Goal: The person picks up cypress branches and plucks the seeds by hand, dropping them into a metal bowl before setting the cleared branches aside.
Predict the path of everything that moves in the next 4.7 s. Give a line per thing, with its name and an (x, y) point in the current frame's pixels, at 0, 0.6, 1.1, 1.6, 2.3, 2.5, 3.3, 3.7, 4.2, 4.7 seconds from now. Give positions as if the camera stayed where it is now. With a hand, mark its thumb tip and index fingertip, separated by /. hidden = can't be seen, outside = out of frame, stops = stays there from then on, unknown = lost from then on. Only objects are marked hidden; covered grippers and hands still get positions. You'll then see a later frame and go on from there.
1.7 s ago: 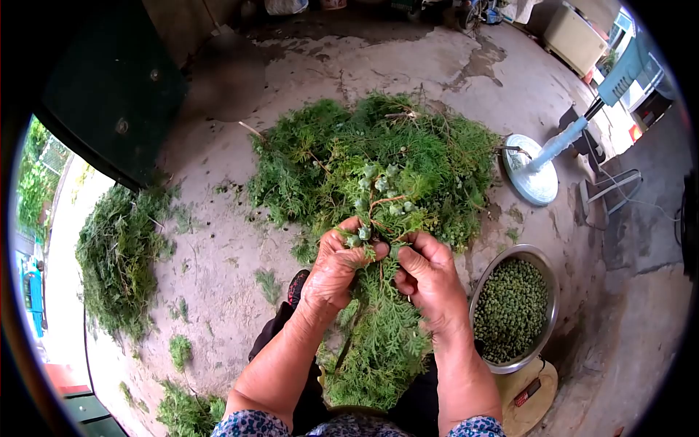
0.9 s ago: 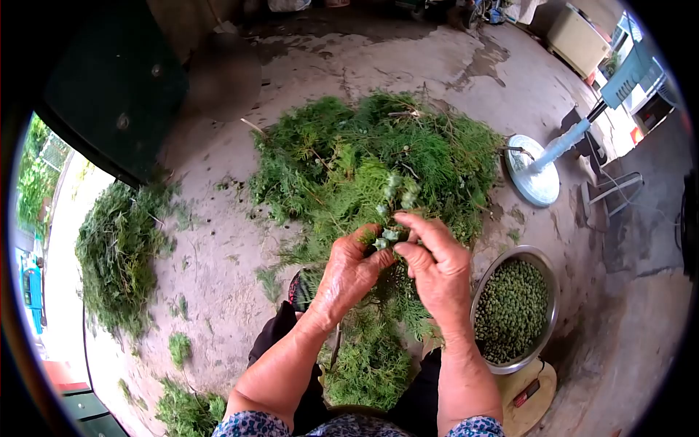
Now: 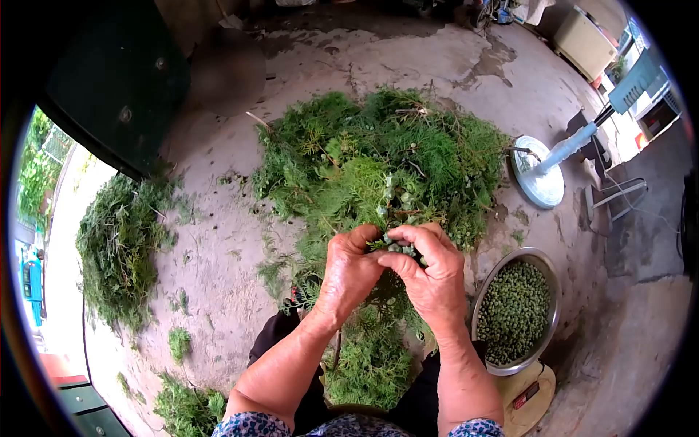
cypress branch with seed cones: (369, 238) (375, 245) (374, 245) (372, 240) (371, 244) (380, 250) (404, 249) (397, 250) (397, 258) (399, 261)
handful of green cypress seeds: (406, 248) (413, 251) (411, 256) (444, 235) (447, 247) (448, 251) hidden hidden (443, 266) (441, 265)
left hand: (386, 250)/(386, 245) (395, 253)/(392, 238) (389, 253)/(392, 243) (380, 242)/(377, 241) (388, 259)/(384, 254) (386, 255)/(382, 247) (405, 281)/(410, 250) (393, 243)/(391, 248) (388, 253)/(389, 259) (396, 259)/(394, 261)
right hand: (389, 250)/(398, 232) (426, 227)/(416, 226) (425, 227)/(411, 231) (458, 221)/(446, 214) (399, 245)/(397, 240) (453, 233)/(448, 227) (437, 240)/(435, 234) (423, 248)/(420, 239) (441, 238)/(430, 232) (413, 266)/(405, 256)

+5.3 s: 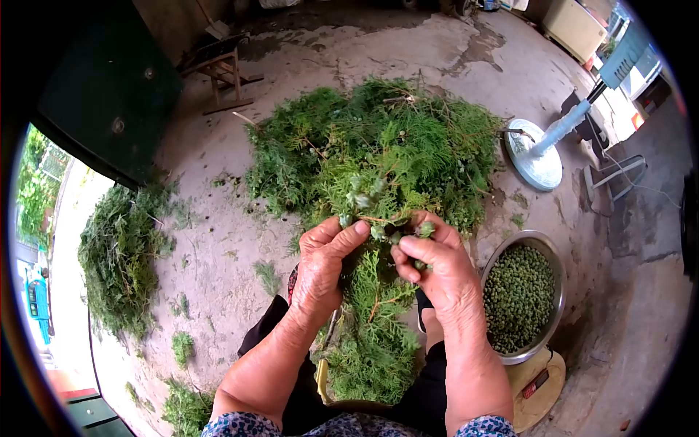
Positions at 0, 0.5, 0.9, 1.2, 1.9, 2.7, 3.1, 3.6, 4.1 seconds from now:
cypress branch with seed cones: (371, 235) (373, 236) (359, 230) (367, 236) (396, 244) (413, 255) (415, 254) (411, 247) (397, 249)
handful of green cypress seeds: (423, 243) (408, 252) (417, 238) (403, 240) (431, 265) (454, 261) (522, 261) hidden hidden
left hand: (364, 224)/(365, 226) (368, 229)/(370, 229) (375, 227)/(353, 253) (372, 245)/(358, 255) (398, 241)/(391, 257) (434, 254)/(425, 254) (413, 245)/(408, 249) (407, 239)/(403, 228) (398, 251)/(385, 233)
right hand: (406, 235)/(401, 221) (397, 232)/(392, 231) (408, 235)/(403, 222) (383, 244)/(393, 234) (425, 240)/(425, 242) (441, 260)/(448, 251) (519, 243)/(520, 240) (560, 291)/(562, 286) (574, 294)/(576, 302)

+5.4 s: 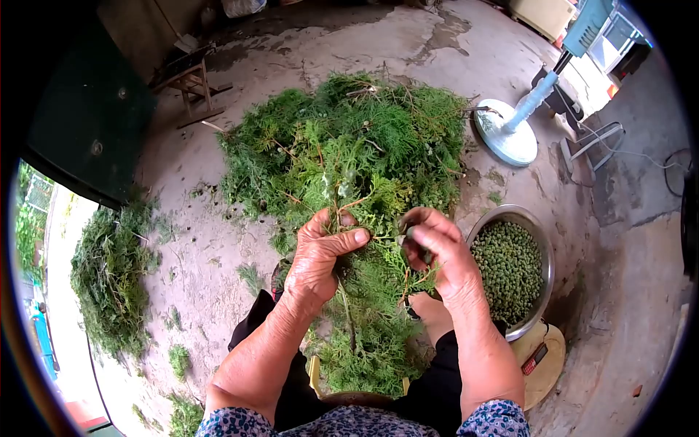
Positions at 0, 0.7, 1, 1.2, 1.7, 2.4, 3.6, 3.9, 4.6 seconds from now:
cypress branch with seed cones: (352, 232) (337, 224) (325, 225) (322, 231) (322, 233) (323, 228) (354, 239) (353, 243) (359, 256)
left hand: (366, 234)/(351, 220) (313, 226)/(315, 210) (282, 219)/(295, 209) (273, 218)/(290, 215) (296, 213)/(309, 214) (349, 242)/(349, 231) (363, 247)/(362, 234) (372, 252)/(372, 234) (345, 275)/(339, 264)
right hand: (416, 229)/(411, 223) (520, 220)/(522, 215) (544, 259)/(546, 253) (548, 263)/(550, 258) (368, 269)/(372, 246) (383, 227)/(391, 202) (380, 235)/(375, 222) (395, 227)/(396, 213) (541, 262)/(543, 247)

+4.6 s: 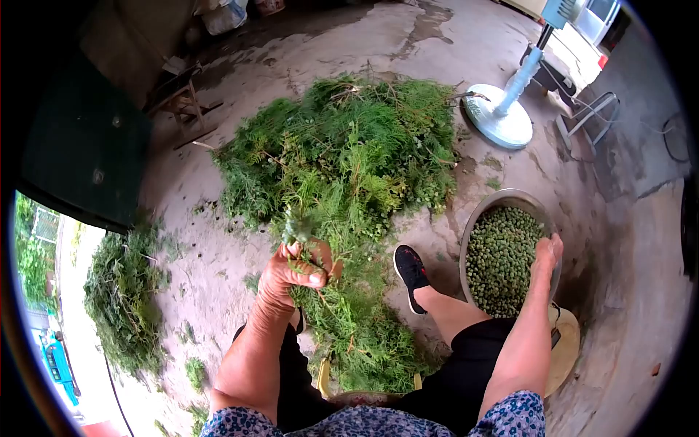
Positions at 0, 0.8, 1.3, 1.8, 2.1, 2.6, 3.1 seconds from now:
cypress branch with seed cones: (333, 257) (345, 257) (327, 254) (316, 239) (308, 233) (288, 215) (283, 215)
handful of green cypress seeds: hidden hidden hidden hidden (340, 209) (343, 193) (347, 176)
left hand: (317, 276)/(316, 266) (374, 275)/(363, 265) (357, 272)/(339, 256) (319, 232)/(324, 243) (315, 231)/(320, 238) (290, 208)/(292, 231) (284, 208)/(284, 229)
right hand: (542, 245)/(543, 230) (363, 243)/(365, 220) (352, 233)/(351, 202) (341, 213)/(341, 189) (342, 196)/(339, 189) (343, 173)/(339, 171) (354, 163)/(346, 161)

